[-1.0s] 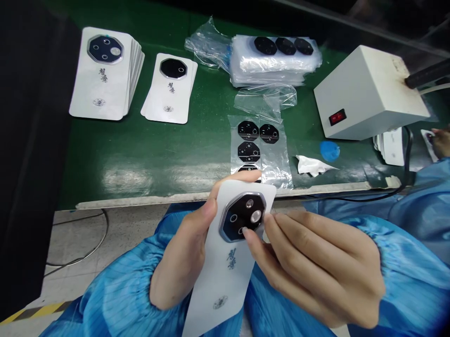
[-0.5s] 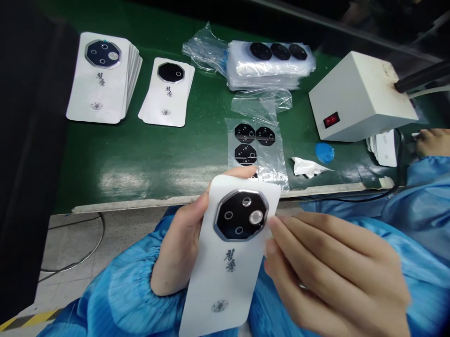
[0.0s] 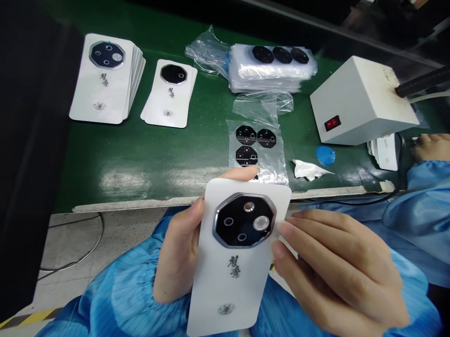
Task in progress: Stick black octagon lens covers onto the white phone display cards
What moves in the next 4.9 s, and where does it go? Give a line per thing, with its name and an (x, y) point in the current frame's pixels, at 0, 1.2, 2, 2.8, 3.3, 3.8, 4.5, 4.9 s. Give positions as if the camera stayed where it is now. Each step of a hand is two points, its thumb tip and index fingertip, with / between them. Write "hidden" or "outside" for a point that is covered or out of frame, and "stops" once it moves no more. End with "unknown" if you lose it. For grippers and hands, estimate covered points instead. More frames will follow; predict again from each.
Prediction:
white phone display card: (235, 260) (230, 255) (228, 237) (274, 234) (287, 235) (275, 238) (269, 236) (271, 233)
white wiping cloth: (309, 169) (309, 169) (309, 169) outside (322, 220) (319, 216) (316, 211) (310, 216)
left hand: (202, 195)/(244, 167) (220, 190)/(249, 172) (227, 176)/(225, 162) (273, 176)/(265, 166) (274, 184)/(295, 175) (271, 186)/(291, 179) (266, 185)/(286, 177) (268, 190)/(288, 180)
right hand: (276, 244)/(272, 255) (260, 264)/(254, 245) (333, 178)/(329, 174) (392, 221)/(383, 230) (309, 238)/(305, 241) unknown

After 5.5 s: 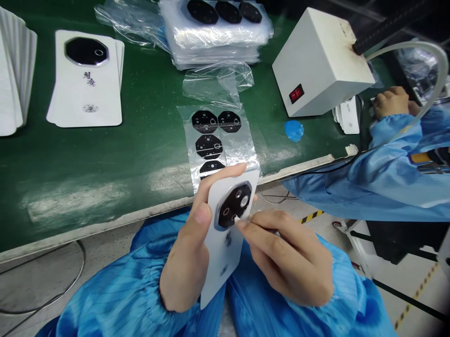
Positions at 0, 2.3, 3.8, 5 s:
white phone display card: (227, 238) hidden (202, 252) (207, 259)
white wiping cloth: (240, 221) (250, 251) (263, 213) (248, 228)
right hand: (255, 237)/(236, 230) (237, 233)/(231, 237) (252, 231)/(244, 240) (246, 243)/(236, 252)

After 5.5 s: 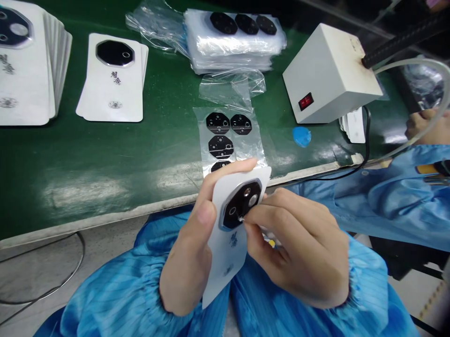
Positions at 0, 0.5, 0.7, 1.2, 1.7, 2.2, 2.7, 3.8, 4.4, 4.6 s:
white phone display card: (232, 239) (228, 234) (227, 232) (219, 229) (216, 249) (216, 251) hidden hidden (195, 223) (197, 224)
white wiping cloth: (269, 237) (263, 227) (261, 227) (284, 247) (308, 208) (304, 198) (304, 197) hidden (283, 131) (305, 132)
black octagon lens cover: (240, 124) (240, 124) (240, 124) (240, 124) (240, 124) (240, 124) (240, 124) (240, 124) (240, 124) (252, 97)
left hand: (213, 191)/(250, 162) (214, 196)/(253, 167) (213, 199)/(249, 168) (185, 175)/(225, 149) (175, 183)/(225, 149) (181, 181)/(223, 149) (173, 184)/(235, 155) (182, 191)/(239, 164) (160, 166)/(171, 145) (161, 166)/(171, 143)
right hand: (250, 216)/(245, 227) (250, 213)/(251, 231) (248, 213)/(248, 230) (259, 233)/(263, 245) (283, 201)/(287, 207) (282, 190)/(284, 195) (281, 188)/(285, 192) (278, 181)/(279, 185) (275, 130)/(274, 125) (240, 135)/(242, 116)

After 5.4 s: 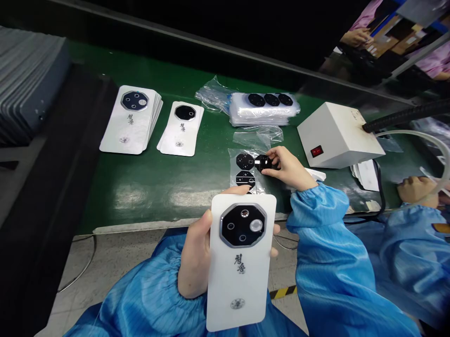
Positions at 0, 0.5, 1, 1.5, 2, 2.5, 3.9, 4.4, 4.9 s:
white phone display card: (240, 262) (238, 258) (233, 248) (258, 263) (261, 277) (262, 268) (259, 267) (262, 268) (261, 270)
black octagon lens cover: (264, 163) (262, 164) (311, 168) (324, 209) (299, 248) (267, 238) (266, 236) (268, 237) (268, 238)
left hand: (218, 205)/(242, 184) (219, 197)/(239, 181) (231, 198)/(222, 176) (252, 205)/(261, 192) (245, 215)/(261, 199) (247, 221)/(270, 207) (246, 220)/(261, 201) (258, 249)/(267, 202) (256, 247)/(261, 199)
right hand: (262, 172)/(266, 157) (263, 173)/(264, 157) (305, 175)/(307, 161) (314, 219)/(324, 198) (283, 260)/(303, 227) (266, 257)/(275, 226) (267, 250)/(270, 221) (279, 248)/(273, 226) (273, 258)/(275, 224)

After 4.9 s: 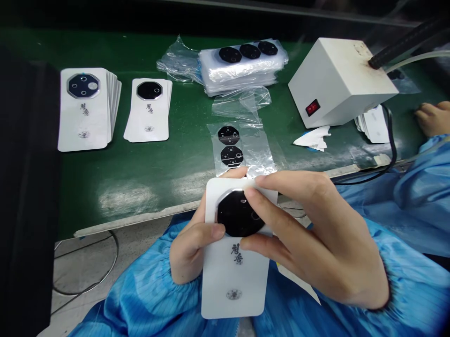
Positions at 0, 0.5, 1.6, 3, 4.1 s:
white phone display card: (237, 249) (234, 251) hidden (316, 171) hidden
right hand: (252, 234)/(251, 196) (248, 224)/(243, 198) unknown

